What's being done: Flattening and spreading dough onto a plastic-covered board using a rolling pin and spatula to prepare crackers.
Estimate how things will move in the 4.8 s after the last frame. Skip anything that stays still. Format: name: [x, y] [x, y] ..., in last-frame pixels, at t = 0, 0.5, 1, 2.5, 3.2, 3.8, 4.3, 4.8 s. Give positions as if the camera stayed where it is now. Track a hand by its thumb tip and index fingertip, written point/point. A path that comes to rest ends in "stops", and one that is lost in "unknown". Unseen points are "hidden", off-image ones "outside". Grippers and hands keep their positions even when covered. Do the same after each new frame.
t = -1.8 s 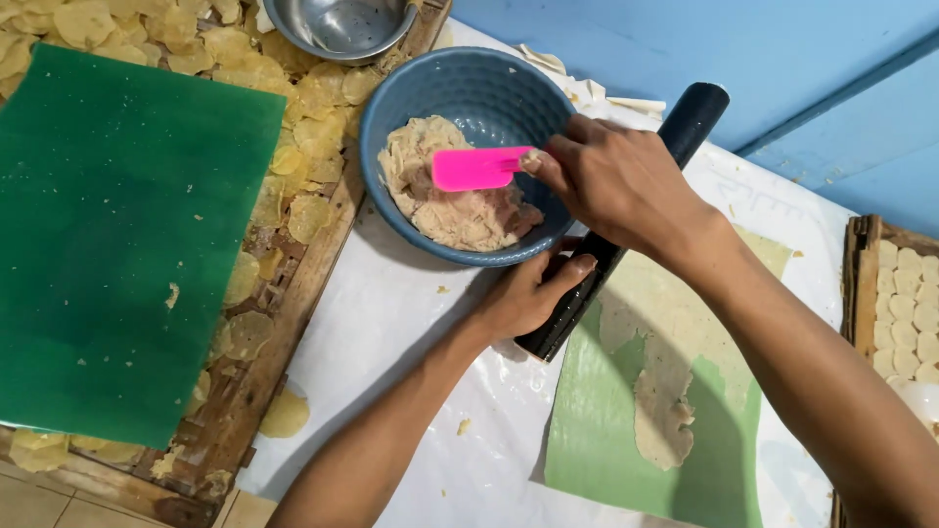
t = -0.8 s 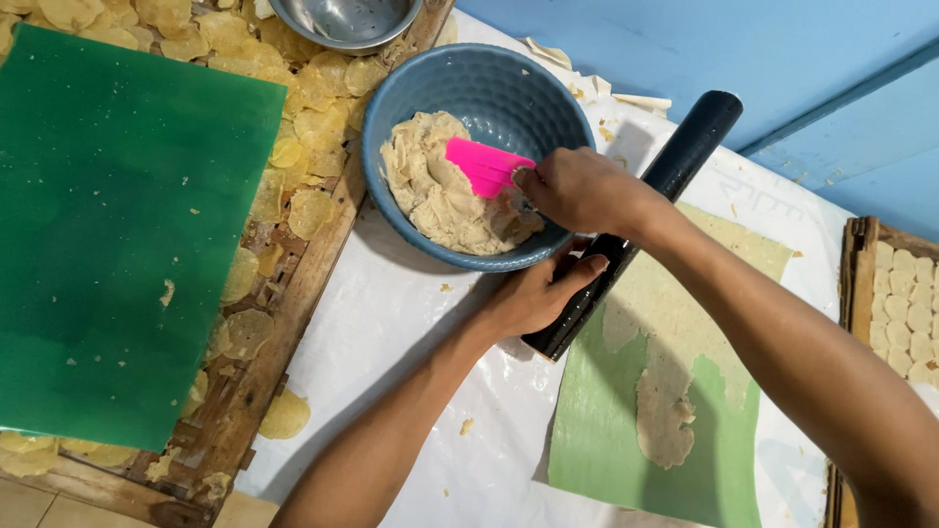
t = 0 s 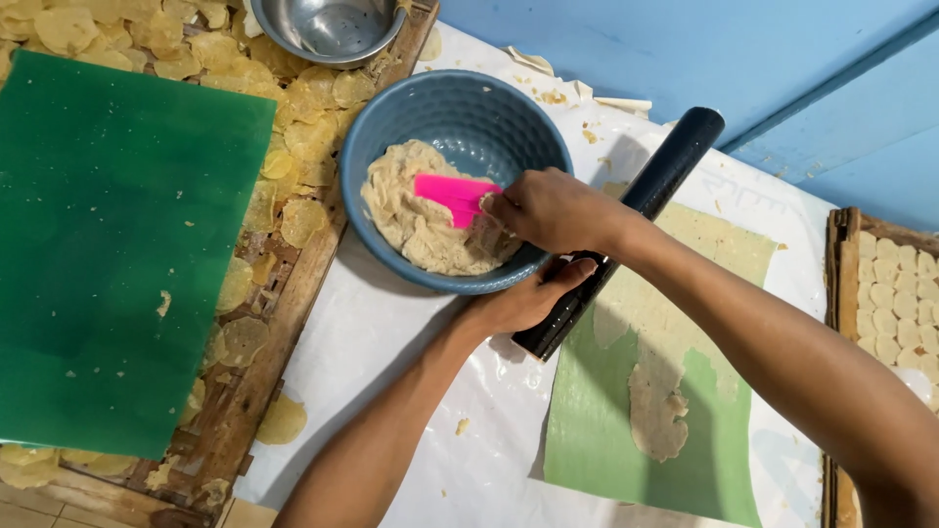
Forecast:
pink plastic spatula: [477, 201] [476, 225] [454, 212] [802, 413] [733, 424] [471, 217] [487, 201] [487, 201]
black rolling pin: [616, 242] [614, 252] [623, 239] [620, 251] [609, 254] [578, 254] [650, 263] [652, 269]
lump of beige dough: hidden [414, 229] [401, 230] [733, 377] [674, 368] [667, 368] [666, 357] [669, 348]
left hand: [588, 280]/[583, 280] [589, 274]/[583, 274] [540, 281]/[572, 273] [583, 279]/[593, 278] [571, 279]/[580, 278] [504, 296]/[531, 273] [599, 318]/[603, 278] [609, 330]/[611, 284]
right hand: [496, 210]/[520, 233] [495, 223]/[520, 240] [490, 233]/[504, 249] [807, 435]/[800, 472] [750, 452]/[763, 480] [474, 223]/[477, 192] [696, 369]/[709, 350] [691, 377]/[689, 340]

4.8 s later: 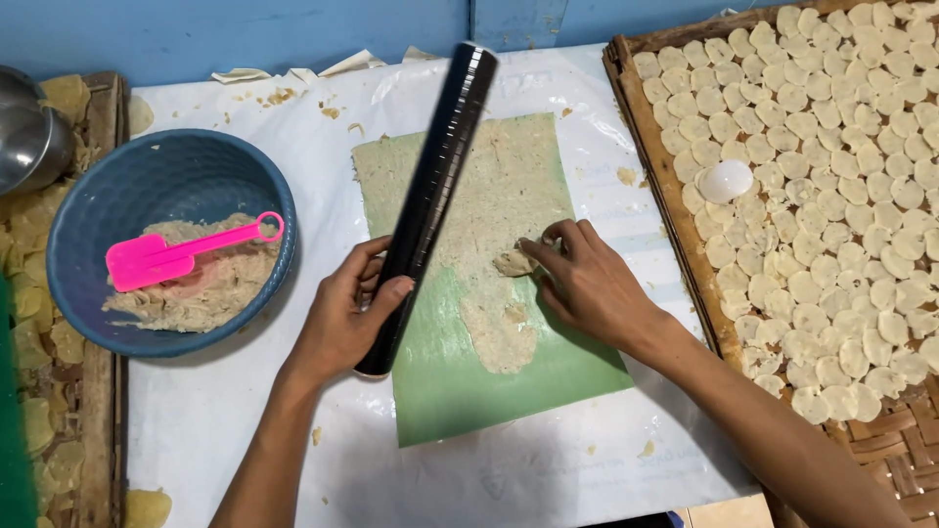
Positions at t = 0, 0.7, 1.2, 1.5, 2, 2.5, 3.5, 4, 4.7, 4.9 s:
black rolling pin: [424, 208] [491, 253] [491, 245] [490, 246] [486, 253] [501, 277] [501, 260] [492, 240] stops
green plastic sheet with spread dough: [481, 276] [481, 276] [481, 276] [481, 276] [481, 276] [481, 276] [465, 259] [446, 251] stops
lump of beige dough: [512, 263] [457, 272] stops
left hand: [407, 287]/[401, 240] [458, 282]/[459, 242] [470, 252]/[447, 207] [469, 242]/[439, 197] [456, 278]/[455, 233] [461, 303]/[461, 267] [438, 289]/[444, 248] [447, 264]/[447, 225] [463, 278]/[438, 219] [462, 212]/[431, 161]
right hand: [545, 278]/[527, 246] [527, 224]/[524, 199] [524, 200]/[523, 169] [522, 200]/[523, 163] [532, 194]/[536, 159] [538, 240]/[538, 199] [540, 395]/[517, 384] [517, 216]/[514, 182] [527, 235]/[537, 182] [528, 189]/[539, 142]

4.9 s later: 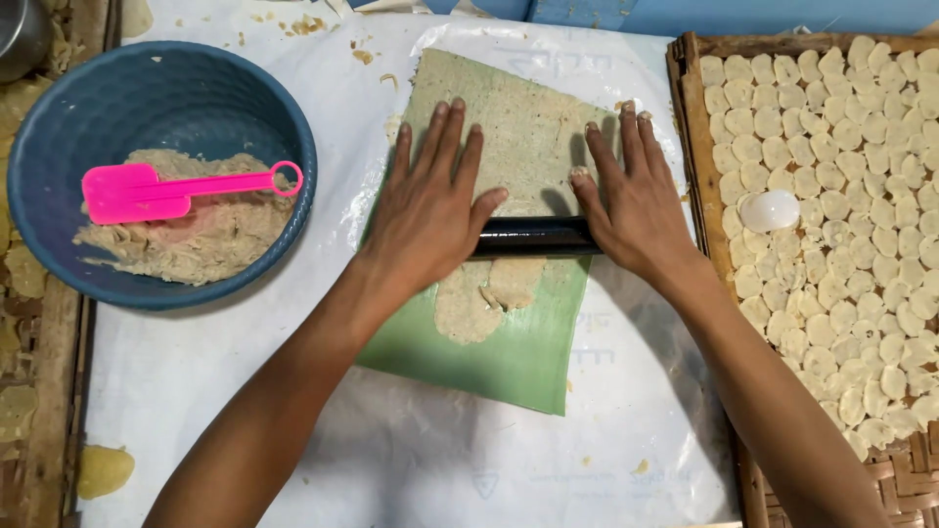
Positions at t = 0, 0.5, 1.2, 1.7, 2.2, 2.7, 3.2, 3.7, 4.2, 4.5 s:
black rolling pin: [525, 236] [530, 256] [531, 291] [529, 231] [539, 280] [537, 305] [540, 252] [543, 312] [542, 283] [539, 289]
left hand: [502, 195]/[473, 134] [499, 247]/[468, 186] [455, 286]/[490, 252] [485, 186]/[454, 136] [488, 311]/[467, 240] [452, 295]/[472, 288] [500, 246]/[472, 172] [497, 335]/[466, 263] [494, 286]/[466, 222] [486, 233]/[450, 178]
right hand: [574, 181]/[589, 131] [584, 242]/[592, 192] [595, 281]/[590, 240] [570, 181]/[590, 143] [578, 293]/[588, 233] [584, 326]/[585, 282] [576, 205]/[599, 162] [579, 332]/[583, 277] [575, 293]/[585, 235] [590, 243]/[591, 195]

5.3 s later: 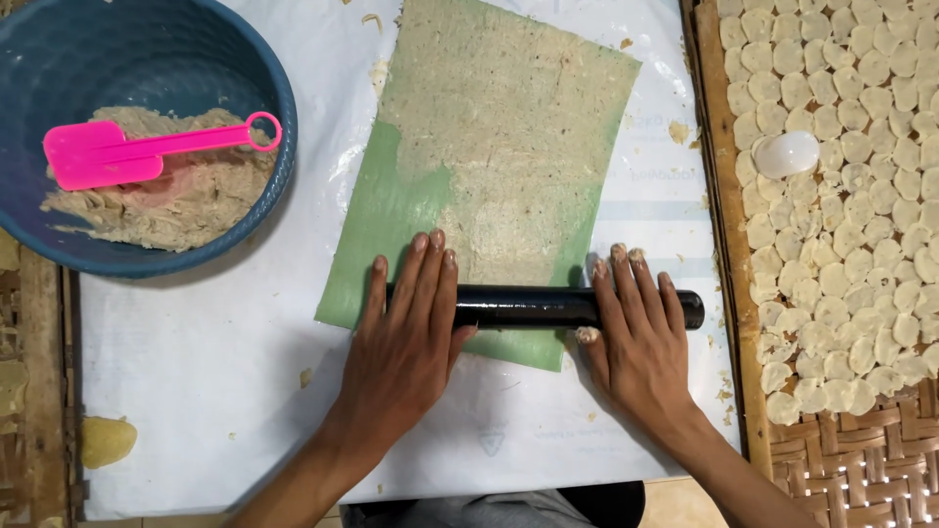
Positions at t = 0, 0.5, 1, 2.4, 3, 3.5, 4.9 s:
black rolling pin: [541, 307] [557, 292] [532, 219] [534, 201] [521, 223] [515, 243] [530, 201]
left hand: [473, 326]/[449, 258] [442, 299]/[467, 251] [488, 170]/[462, 109] [448, 211]/[463, 168] [483, 224]/[451, 155] [490, 291]/[448, 205] [498, 214]/[460, 137]
right hand: [580, 329]/[600, 264] [597, 317]/[604, 263] [586, 181]/[600, 131] [567, 297]/[567, 265] [574, 207]/[597, 142] [583, 256]/[597, 188] [615, 207]/[606, 159]

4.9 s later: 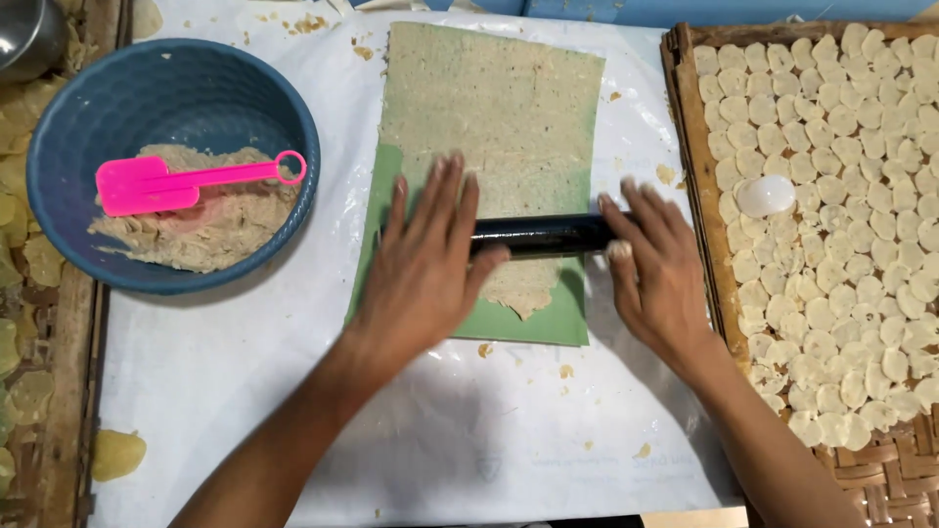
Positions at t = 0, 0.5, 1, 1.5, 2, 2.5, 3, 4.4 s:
black rolling pin: [531, 236] [530, 261] [539, 305] [536, 265] [543, 316] [542, 337] [541, 355] [542, 417]
left hand: [500, 248]/[466, 178] [487, 255]/[449, 195] [497, 351]/[463, 272] [495, 222]/[453, 162] [495, 333]/[467, 263] [464, 374]/[473, 316] [454, 395]/[477, 341] [468, 437]/[459, 396]
right hand: [611, 242]/[602, 198] [576, 237]/[584, 184] [588, 336]/[591, 278] [571, 222]/[578, 175] [580, 332]/[583, 273] [594, 388]/[597, 331] [598, 405]/[597, 357] [550, 429]/[542, 404]

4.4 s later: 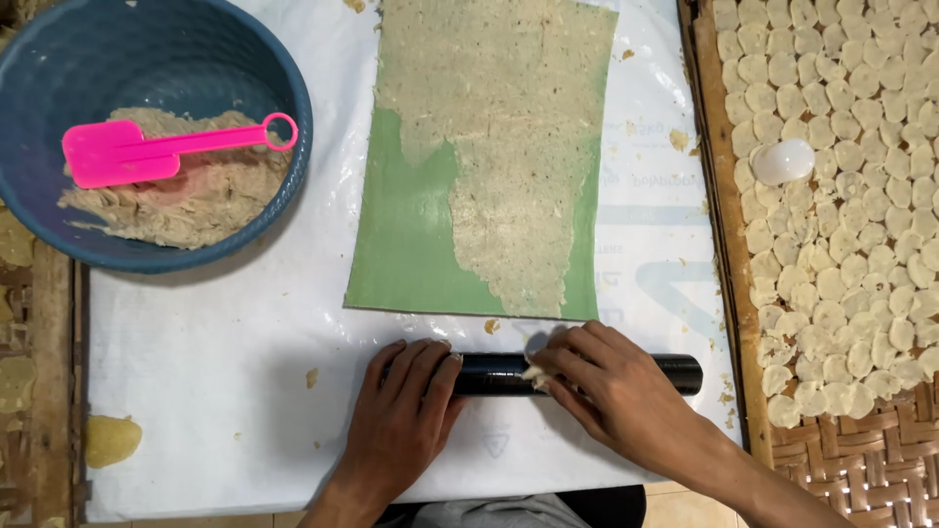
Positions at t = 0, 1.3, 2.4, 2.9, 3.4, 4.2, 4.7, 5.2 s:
black rolling pin: [538, 374] [543, 368] [548, 368] [556, 350] [532, 198] [543, 127] [536, 163] [530, 208]
small dough scrap: [537, 375] [584, 191] [584, 199] [584, 195] [584, 195] [584, 195] [584, 195] hidden
left hand: [464, 395]/[455, 355] [505, 391]/[499, 340] [512, 388]/[505, 338] [512, 365]/[508, 312] [503, 227]/[492, 172] [522, 151]/[517, 93] [511, 181]/[516, 124] [513, 284]/[511, 206]
right hand: [547, 385]/[539, 362] [606, 199]/[604, 189] [582, 204]/[594, 193] [619, 225]/[595, 193] [617, 184]/[613, 164] [651, 33]/[650, 31] [616, 118]/[625, 88] [598, 244]/[621, 176]

